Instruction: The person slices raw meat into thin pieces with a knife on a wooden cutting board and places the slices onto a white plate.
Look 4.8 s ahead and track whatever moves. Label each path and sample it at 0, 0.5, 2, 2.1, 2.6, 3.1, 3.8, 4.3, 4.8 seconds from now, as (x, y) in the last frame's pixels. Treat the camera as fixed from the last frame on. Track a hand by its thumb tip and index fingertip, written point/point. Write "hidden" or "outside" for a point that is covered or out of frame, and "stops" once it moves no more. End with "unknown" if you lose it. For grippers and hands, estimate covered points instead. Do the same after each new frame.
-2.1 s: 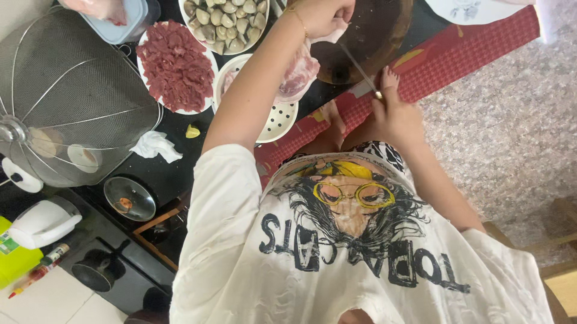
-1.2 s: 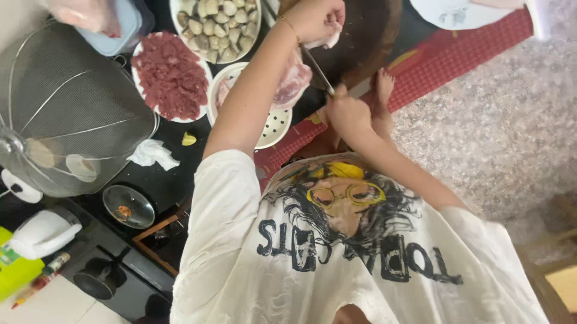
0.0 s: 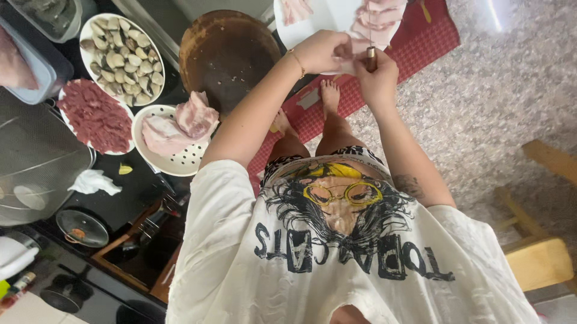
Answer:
kitchen knife with wooden handle: (371, 41) (366, 27) outside (348, 15) (237, 102) (252, 95) (255, 106) (234, 102) (236, 104)
slab of raw pork belly: (185, 123) (185, 123) (185, 123) (185, 123) (162, 137) (168, 125) (163, 134) (156, 141) (163, 137)
thin pork belly slice: (350, 63) (346, 49) (341, 61) stops
left hand: (340, 63)/(347, 58) (340, 45)/(349, 24) (333, 57)/(317, 22) (263, 70)/(257, 55) (210, 123)/(193, 97) (174, 111)/(176, 99) (211, 105)/(214, 92) (210, 107)/(203, 101) (212, 108)/(216, 105)
right hand: (358, 61)/(357, 66) (360, 56)/(371, 57) (396, 51)/(396, 52) (358, 60)/(353, 55) (254, 125)/(265, 127) (261, 127)/(270, 138) (262, 135)/(267, 133) (248, 131)/(258, 128) (249, 132)/(256, 130)

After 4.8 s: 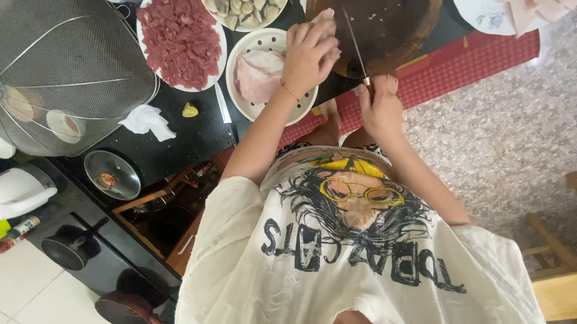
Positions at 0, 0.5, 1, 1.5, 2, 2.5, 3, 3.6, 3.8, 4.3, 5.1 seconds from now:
kitchen knife with wooden handle: (358, 51) (342, 66) (348, 62) (346, 73) (348, 70) (336, 47) (335, 45) (336, 52) (335, 50) (335, 50) (334, 59)
left hand: (330, 50)/(337, 46) (334, 52)/(329, 34) (328, 48)/(329, 49) (327, 58)/(327, 42) (330, 57)/(330, 46) (328, 59)/(328, 44) (328, 54)/(328, 42) (325, 51)/(324, 44) stops
right hand: (362, 88)/(371, 88) (345, 101)/(355, 97) (355, 97)/(366, 93) (351, 101)/(366, 99) (353, 98)/(366, 99) (336, 75)/(349, 77) (337, 75)/(346, 82) (336, 82)/(345, 89) (335, 79)/(344, 84) (338, 80)/(346, 84) (336, 90)/(344, 96)

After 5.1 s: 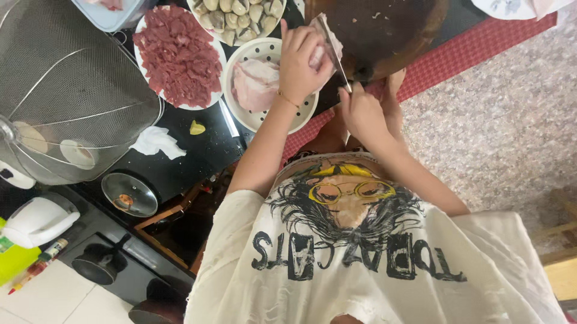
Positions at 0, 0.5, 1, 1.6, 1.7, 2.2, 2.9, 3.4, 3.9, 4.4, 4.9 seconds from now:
kitchen knife with wooden handle: (336, 59) (331, 53) (335, 65) (356, 70) (364, 64) (330, 62) (334, 71) (317, 42) (335, 73) (316, 45) (329, 63)
slab of raw pork belly: (270, 79) (274, 80) (278, 87) (271, 93) (268, 93) (274, 83) (271, 89) (275, 96) (269, 102) (262, 111) (267, 109)
left hand: (324, 55)/(322, 47) (323, 53)/(322, 51) (322, 51)/(319, 48) (314, 51)/(310, 49) (314, 54)/(320, 37) (317, 54)/(319, 53) (315, 52)/(314, 55) (317, 55)/(315, 56) (310, 55)/(312, 55) (309, 60)/(310, 64) (297, 59)/(299, 61)
right hand: (342, 91)/(350, 96) (335, 84)/(345, 84) (337, 95)/(349, 98) (361, 99)/(374, 104) (364, 93)/(374, 99) (339, 99)/(350, 103) (340, 97)/(353, 99) (323, 72)/(341, 76) (342, 100)/(359, 100) (326, 75)/(342, 77) (341, 92)/(358, 94)

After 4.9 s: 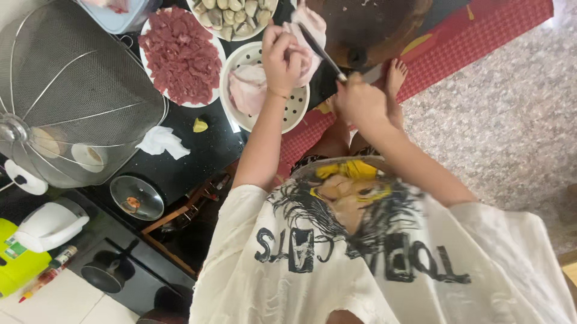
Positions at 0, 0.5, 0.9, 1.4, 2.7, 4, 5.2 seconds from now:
kitchen knife with wooden handle: (325, 56) (373, 48) (374, 57) (340, 68) (357, 46) (515, 23) outside
slab of raw pork belly: (259, 83) (307, 67) (310, 30) stops
thin pork belly slice: (312, 24) (322, 29) (338, 40) (341, 33) (349, 5) outside outside
left hand: (291, 49)/(294, 51) (309, 32)/outside (337, 26)/(338, 26) (345, 18)/(349, 19) outside outside (480, 21)/outside
right hand: (338, 83)/(355, 85) (380, 85)/(398, 72) (384, 96)/(405, 62) (353, 99)/(366, 104) (370, 80)/(388, 73) (468, 72)/(474, 71) outside

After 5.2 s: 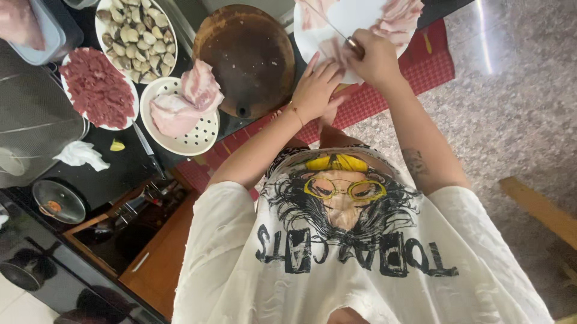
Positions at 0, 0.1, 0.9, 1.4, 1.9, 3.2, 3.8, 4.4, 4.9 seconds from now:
kitchen knife with wooden handle: (335, 29) (333, 25) (422, 11) (393, 31) (490, 13) (451, 159) (462, 73) outside outside
slab of raw pork belly: (190, 99) (190, 99) (190, 99) (190, 99) (190, 99) (171, 114) (174, 117) (172, 117) (169, 117)
thin pork belly slice: (338, 56) (337, 53) (346, 45) (350, 41) (334, 65) stops
left hand: (347, 97)/(344, 74) (349, 85)/(343, 62) (377, 96)/(382, 60) (381, 82)/(375, 41) (328, 64)/(316, 22) (220, 82)/(203, 50) (237, 97)/(202, 56) (229, 100)/(198, 66) (228, 99)/(194, 66)
right hand: (351, 52)/(359, 53) (350, 44)/(357, 48) (408, 30)/(417, 36) (394, 58)/(398, 61) (455, 52)/(454, 53) (415, 151)/(414, 155) (422, 86)/(416, 92) (493, 9)/(480, 17) (458, 18)/(451, 26)

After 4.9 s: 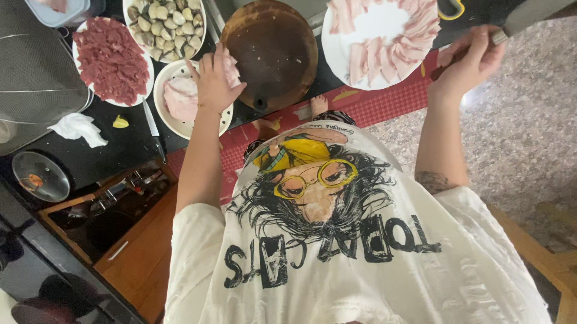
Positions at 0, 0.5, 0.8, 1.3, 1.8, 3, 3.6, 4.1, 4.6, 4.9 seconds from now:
kitchen knife with wooden handle: (523, 18) (444, 73) (423, 73) (417, 64) (415, 62) (411, 70) (509, 49) (516, 78) (491, 70) (395, 48)
slab of raw pork belly: (191, 90) (211, 78) (210, 80) (214, 76) (215, 77) (213, 78) (214, 71) (201, 80) (250, 61) (250, 65)
left hand: (247, 83)/(220, 44) (210, 79)/(204, 59) (210, 82)/(196, 60) (213, 76)/(197, 59) (219, 65)/(218, 56) (203, 103)/(189, 95) (231, 91)/(193, 57) (212, 86)/(195, 63) (251, 67)/(246, 46) (273, 70)/(272, 51)
right hand: (482, 32)/(475, 38) (463, 52)/(448, 66) (444, 46)/(426, 69) (430, 37)/(422, 53) (424, 41)/(416, 52) (396, 67)/(395, 77) (477, 53)/(468, 56) (482, 83)/(473, 83) (460, 76)/(451, 76) (387, 78)/(379, 85)

